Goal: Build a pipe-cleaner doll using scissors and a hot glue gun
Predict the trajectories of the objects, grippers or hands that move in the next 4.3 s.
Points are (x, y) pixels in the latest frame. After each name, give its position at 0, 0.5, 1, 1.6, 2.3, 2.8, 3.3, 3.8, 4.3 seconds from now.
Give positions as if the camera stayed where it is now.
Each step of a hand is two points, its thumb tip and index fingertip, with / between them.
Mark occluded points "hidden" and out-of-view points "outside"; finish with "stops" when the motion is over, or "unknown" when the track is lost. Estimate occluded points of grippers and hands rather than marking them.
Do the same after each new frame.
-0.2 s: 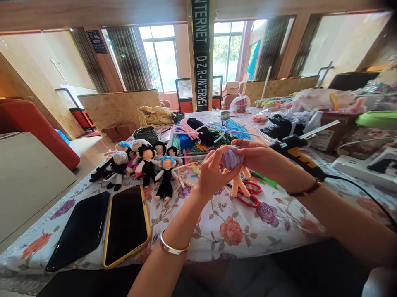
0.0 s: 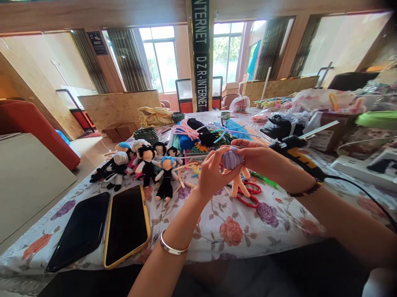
pipe-cleaner doll with lavender hair: (233, 163) (234, 162) (234, 162) (232, 165) (226, 157) (225, 154) (224, 152) (224, 154) (227, 152)
left hand: (241, 166)/(233, 151) (241, 166)/(233, 154) (241, 166)/(233, 155) (241, 168)/(234, 155) (230, 165)/(232, 158) (226, 163)/(228, 155) (226, 166)/(224, 152) (227, 164)/(225, 149) (228, 170)/(223, 157)
right hand: (234, 152)/(233, 146) (235, 151)/(233, 144) (235, 153)/(232, 144) (230, 152)/(233, 147) (220, 161)/(229, 152) (218, 159)/(222, 148) (220, 162)/(224, 148) (216, 162)/(222, 147) (221, 160)/(225, 147)

